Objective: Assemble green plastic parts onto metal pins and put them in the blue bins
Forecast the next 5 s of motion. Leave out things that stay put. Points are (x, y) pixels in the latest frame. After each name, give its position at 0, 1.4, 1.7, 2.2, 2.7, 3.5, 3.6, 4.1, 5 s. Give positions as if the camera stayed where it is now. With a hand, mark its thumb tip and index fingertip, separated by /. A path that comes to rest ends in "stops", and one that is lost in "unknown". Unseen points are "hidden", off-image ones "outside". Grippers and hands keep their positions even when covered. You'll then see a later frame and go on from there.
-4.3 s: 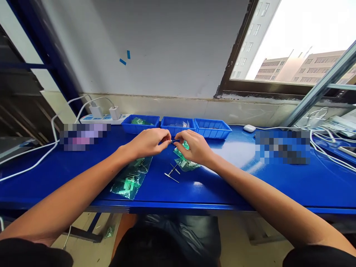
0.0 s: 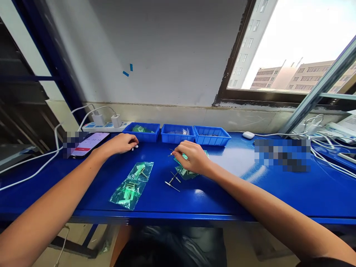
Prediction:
thin metal pin: (172, 154) (171, 155) (171, 155) (171, 156) (170, 157) (170, 154) (170, 154) (171, 154) (205, 123)
left hand: (136, 144)/(138, 146) (143, 146)/(143, 145) (141, 146)/(142, 145) (145, 149)/(145, 147) (170, 159)/(166, 157) (168, 157)/(167, 158) (168, 157)/(166, 158) (168, 158)/(166, 159) (171, 152)/(173, 149)
right hand: (173, 153)/(175, 157) (173, 154)/(174, 157) (172, 154)/(174, 158) (172, 155)/(174, 158) (172, 155)/(173, 158) (173, 156)/(168, 154) (174, 155)/(168, 152) (174, 154)/(171, 154) (208, 125)/(207, 126)

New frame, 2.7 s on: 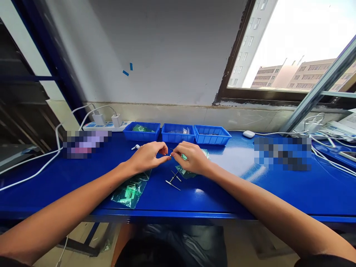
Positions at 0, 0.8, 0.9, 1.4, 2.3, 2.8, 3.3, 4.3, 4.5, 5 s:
thin metal pin: (170, 156) (170, 153) (171, 153) (171, 153) (206, 122) (172, 150) stops
left hand: (170, 158)/(166, 156) (169, 156)/(167, 157) (169, 156)/(166, 157) (169, 157)/(166, 158) (171, 151)/(174, 149) (167, 151)/(168, 153) (171, 151)/(170, 150) stops
right hand: (173, 154)/(174, 157) (174, 155)/(168, 153) (174, 154)/(169, 151) (175, 153)/(172, 153) (208, 124)/(207, 125) (174, 153)/(174, 151) (175, 150)/(176, 153) (178, 148)/(177, 150) (179, 146)/(177, 149) (178, 150)/(176, 150)

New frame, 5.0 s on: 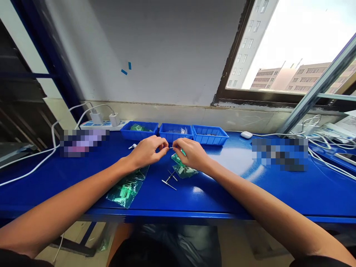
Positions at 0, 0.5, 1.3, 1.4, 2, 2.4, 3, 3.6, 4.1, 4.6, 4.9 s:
thin metal pin: (171, 148) (172, 147) (172, 148) (172, 147) (172, 146) (173, 146) (213, 130) hidden hidden hidden hidden
thin metal pin: (170, 177) (170, 177) (170, 177) (170, 177) (170, 177) (170, 177) (170, 177) (169, 172) (172, 144) (168, 146) (170, 147)
left hand: (168, 149)/(167, 150) (169, 149)/(166, 150) (168, 151)/(167, 151) (168, 150)/(167, 151) (168, 148)/(166, 149) (168, 149)/(167, 150) (170, 172)/(169, 175) (167, 163)/(167, 167) (167, 149)/(169, 152) (162, 143)/(165, 145) (164, 145)/(167, 146)
right hand: (175, 149)/(173, 150) (175, 149)/(173, 149) (175, 148)/(174, 151) (174, 149)/(174, 150) (175, 148)/(175, 148) (178, 145)/(178, 149) (216, 128)/(216, 130) (202, 131)/(202, 133) (179, 144)/(176, 145) (170, 197)/(173, 191) (170, 184)/(172, 179)

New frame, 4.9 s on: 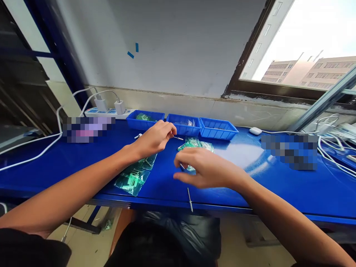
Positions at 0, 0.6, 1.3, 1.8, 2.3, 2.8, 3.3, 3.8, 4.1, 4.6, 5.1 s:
thin metal pin: (177, 138) (179, 140) (178, 143) (179, 143) (178, 142) (178, 142) (185, 135) hidden hidden hidden hidden
thin metal pin: (190, 200) (190, 200) (190, 200) (190, 200) (190, 200) (190, 200) (190, 200) (189, 199) (189, 201) (178, 141) (184, 135)
left hand: (171, 135)/(174, 136) (174, 139)/(177, 139) (171, 144)/(176, 146) (171, 144)/(176, 146) (175, 146)/(174, 144) (174, 145)/(173, 144) (176, 146)/(175, 146) (187, 195)/(190, 195) (185, 191)/(185, 195) (173, 140)/(176, 143) (169, 137)/(171, 139)
right hand: (178, 175)/(180, 170) (183, 144)/(183, 145) (182, 144)/(180, 147) (182, 145)/(181, 147) (183, 141)/(183, 148) (182, 141)/(182, 145) (191, 134)/(191, 137) (217, 122)/(220, 124) (205, 125)/(206, 128) (184, 139)/(182, 141) (190, 133)/(189, 138)

